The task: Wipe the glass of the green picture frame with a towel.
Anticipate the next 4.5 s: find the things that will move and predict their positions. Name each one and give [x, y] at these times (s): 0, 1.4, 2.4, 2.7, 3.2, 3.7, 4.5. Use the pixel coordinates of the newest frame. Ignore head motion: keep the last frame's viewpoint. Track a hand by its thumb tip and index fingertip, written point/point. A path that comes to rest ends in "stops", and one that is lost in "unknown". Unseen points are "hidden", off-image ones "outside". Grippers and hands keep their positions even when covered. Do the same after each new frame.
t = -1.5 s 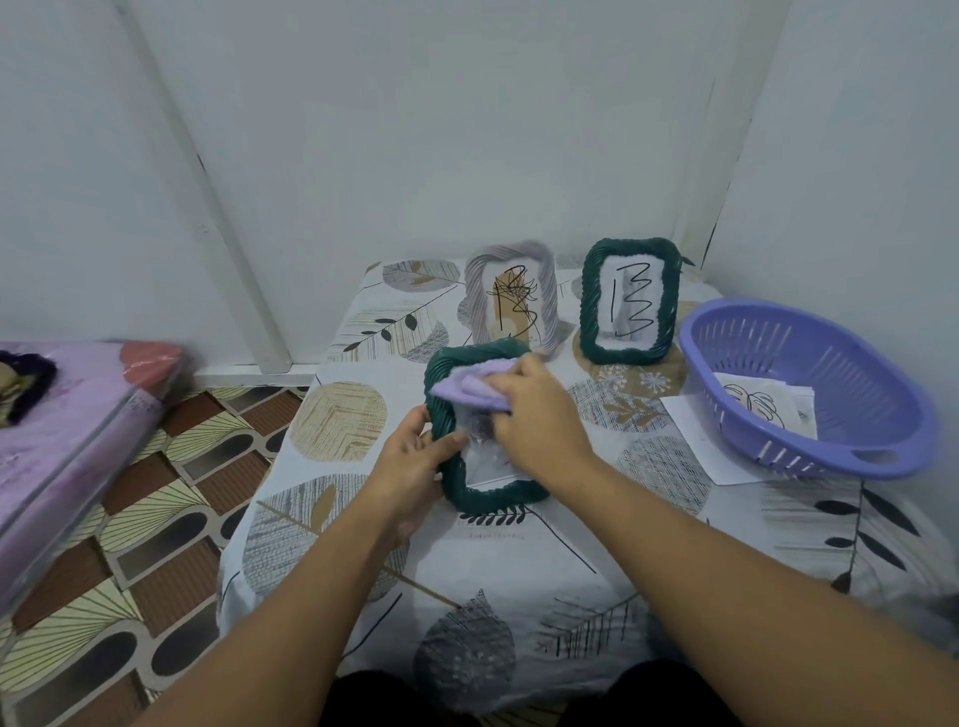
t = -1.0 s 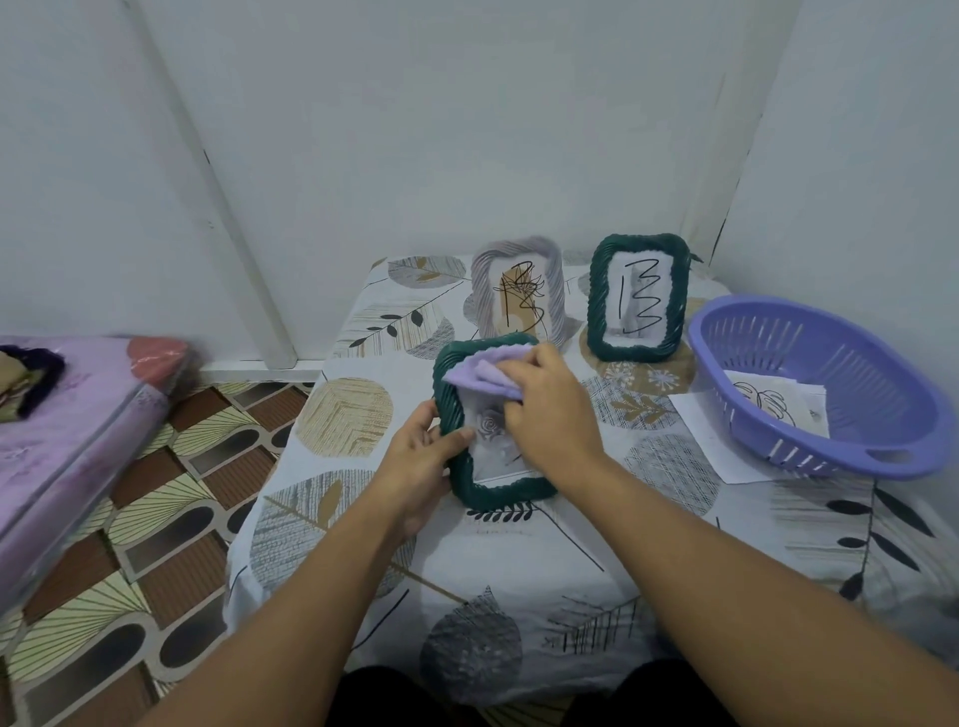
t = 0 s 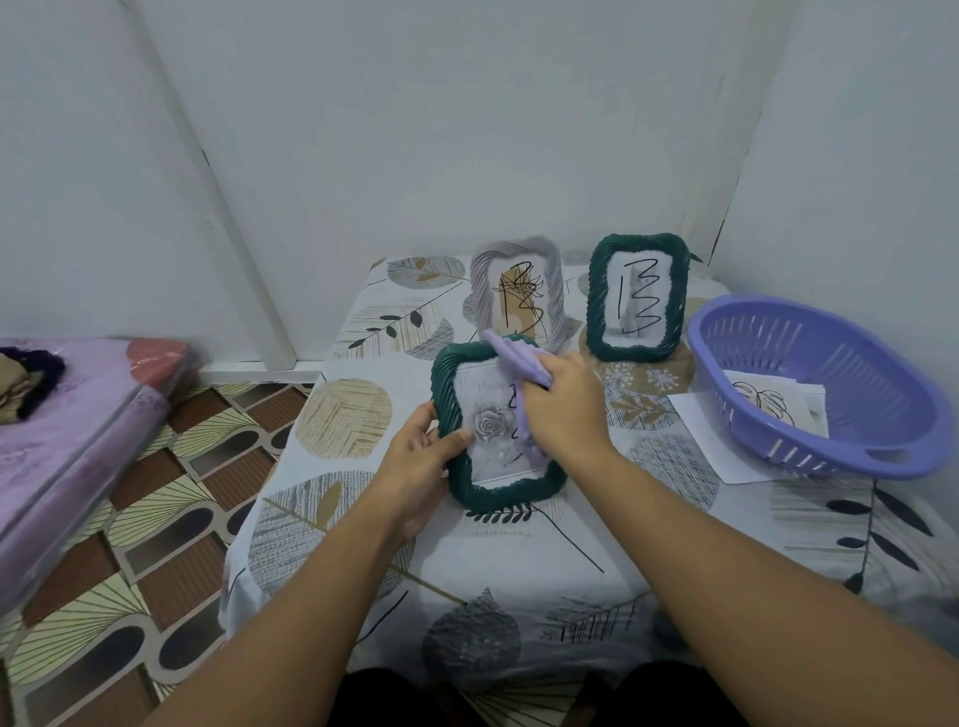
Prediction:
purple towel: [521, 372] [518, 387] [520, 389] [521, 384] [505, 412] [519, 405] [518, 386]
right hand: [532, 376]/[514, 361] [543, 408]/[519, 379] [545, 413]/[521, 384] [547, 407]/[525, 382] [529, 435]/[505, 406] [545, 429]/[521, 398] [541, 414]/[520, 381]

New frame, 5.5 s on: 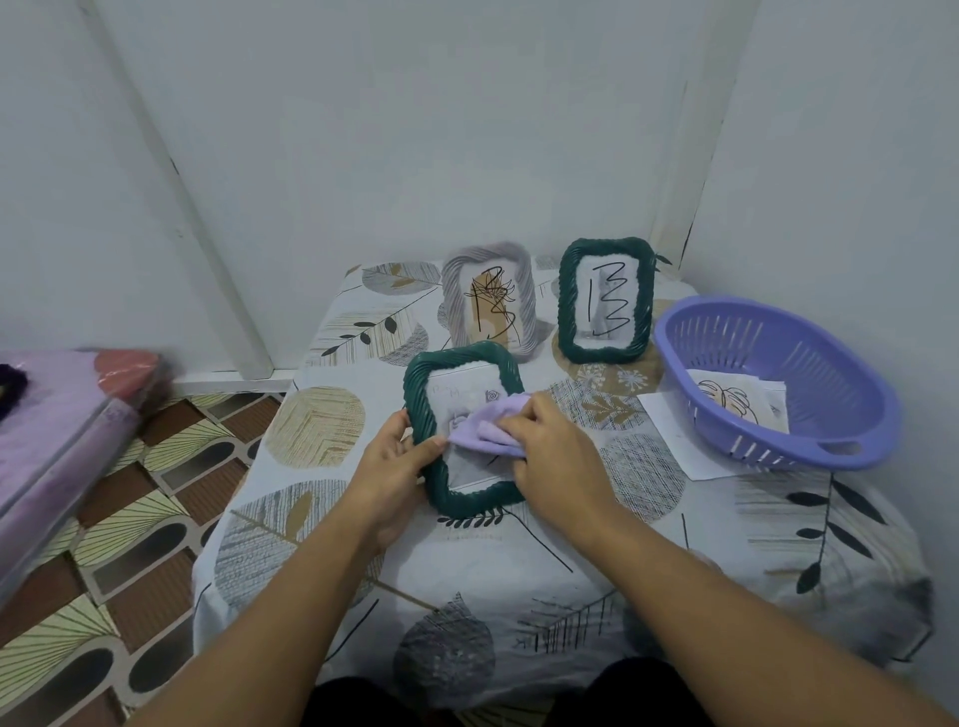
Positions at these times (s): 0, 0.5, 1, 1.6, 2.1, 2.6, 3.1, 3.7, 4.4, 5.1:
purple towel: [490, 427] [505, 410] [486, 435] [499, 427] [492, 438] [510, 438] [503, 453] [499, 448] [504, 450] [487, 458]
right hand: [522, 453]/[494, 427] [526, 441]/[512, 411] [510, 462]/[489, 442] [524, 454]/[503, 431] [520, 457]/[494, 443] [535, 466]/[513, 448] [523, 478]/[507, 455] [519, 471]/[502, 449] [530, 476]/[511, 458] [516, 482]/[494, 466]

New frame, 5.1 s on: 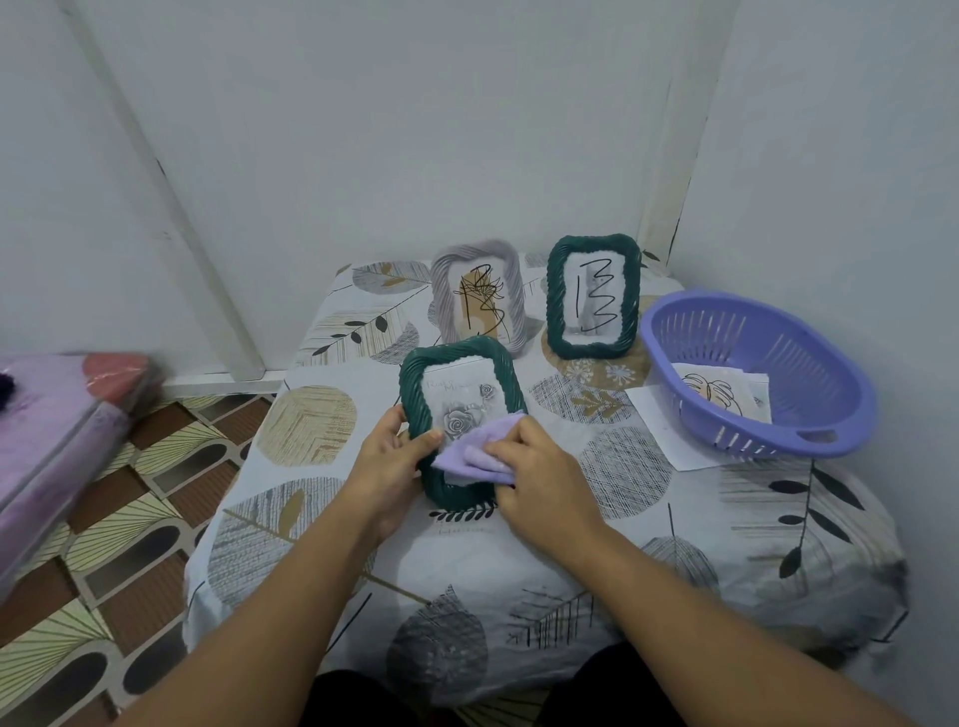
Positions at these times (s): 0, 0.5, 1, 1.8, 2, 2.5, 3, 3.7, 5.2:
green picture frame with rose drawing: [466, 423] [467, 421] [466, 423] [467, 422] [467, 423] [439, 414] [417, 407] [406, 388] [349, 329]
purple towel: [477, 453] [531, 412] [484, 414] [482, 386] [490, 415] [540, 410] [516, 412] stops
left hand: [445, 438]/[443, 412] [443, 434]/[442, 410] [445, 434]/[446, 408] [447, 434]/[444, 406] [445, 433]/[445, 407] [414, 427]/[411, 404] [388, 414]/[386, 395] [376, 397]/[378, 375] [321, 346]/[322, 340]
right hand: [506, 476]/[484, 461] [532, 408]/[528, 428] [511, 433]/[488, 419] [503, 413]/[484, 392] [513, 441]/[491, 419] [556, 386]/[556, 389] [529, 388]/[535, 391] [470, 338]/[445, 380] [401, 269]/[360, 309]

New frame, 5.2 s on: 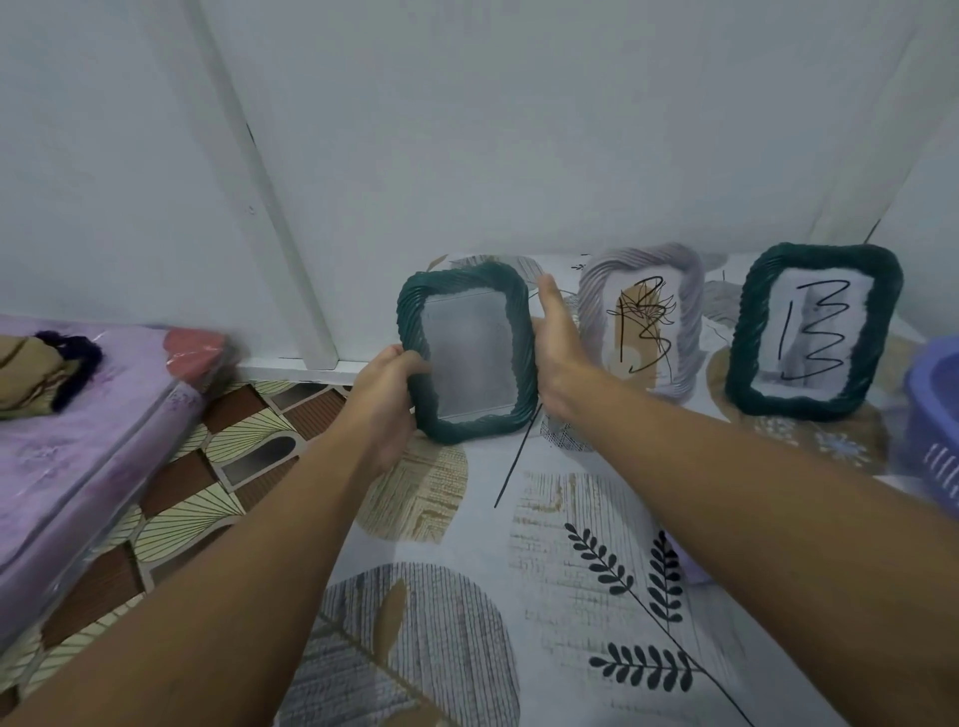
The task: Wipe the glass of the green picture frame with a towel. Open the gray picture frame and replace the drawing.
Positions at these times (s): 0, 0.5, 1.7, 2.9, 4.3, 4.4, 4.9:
gray picture frame: [640, 324] [640, 324] [644, 328] [641, 435] [580, 522] [581, 533] [570, 555]
brown cardboard frame backing: hidden hidden hidden hidden [586, 523] [586, 534] [568, 550]
left hand: [430, 372]/[432, 365] [432, 352]/[404, 344] [593, 333]/[561, 304] [578, 441]/[584, 415] [497, 455]/[510, 475] [500, 466]/[508, 485] [493, 464]/[501, 484]
right hand: [545, 276]/[480, 324] [555, 309]/[513, 347] [691, 328]/[679, 314] [724, 401]/[653, 422] [635, 473]/[636, 422] [644, 474]/[645, 436] [612, 501]/[634, 505]

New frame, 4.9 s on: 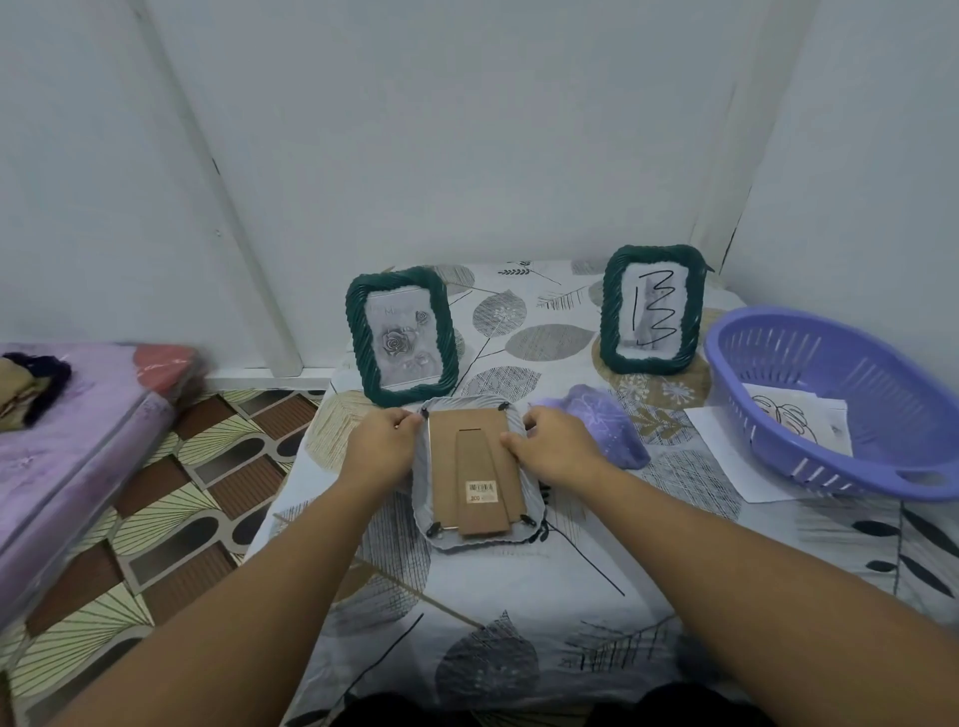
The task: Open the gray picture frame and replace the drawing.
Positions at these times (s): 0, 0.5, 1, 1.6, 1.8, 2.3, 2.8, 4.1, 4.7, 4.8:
left hand: [417, 410]/[425, 427] [420, 422]/[423, 427] [431, 430]/[430, 439] [431, 431]/[432, 438] [427, 427]/[428, 438] [422, 429]/[425, 436] [414, 429]/[420, 436] [427, 453]/[409, 467] [437, 480]/[424, 479] [449, 515]/[436, 512]
right hand: [503, 431]/[523, 436] [512, 423]/[527, 423] [505, 420]/[520, 422] [498, 415]/[523, 424] [498, 415]/[522, 423] [498, 416]/[521, 423] [500, 415]/[522, 423] [525, 437]/[533, 431] [516, 465]/[517, 458] [515, 493]/[521, 492]

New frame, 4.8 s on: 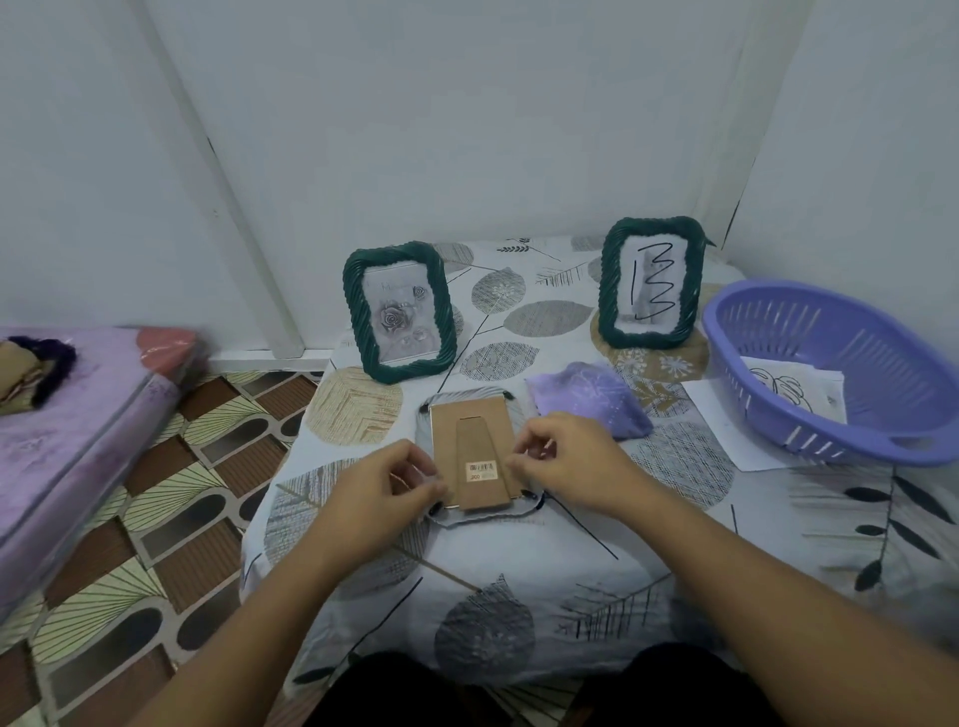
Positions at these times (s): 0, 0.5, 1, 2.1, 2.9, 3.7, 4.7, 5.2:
brown cardboard frame backing: [475, 453] [475, 453] [475, 453] [475, 453] [474, 453] [472, 446] [479, 429] [580, 423]
left hand: [446, 484]/[434, 481] [442, 514]/[440, 504] [434, 511]/[448, 513] [420, 480]/[410, 482] [422, 478]/[407, 482] [421, 478]/[408, 482] [440, 418]/[451, 433] [419, 441]/[411, 441]
right hand: [512, 462]/[517, 461] [523, 502]/[525, 491] [525, 499]/[526, 491] [533, 500]/[517, 496] [482, 429]/[489, 425] [446, 457]/[490, 414] [480, 422]/[509, 391] [591, 416]/[598, 386]

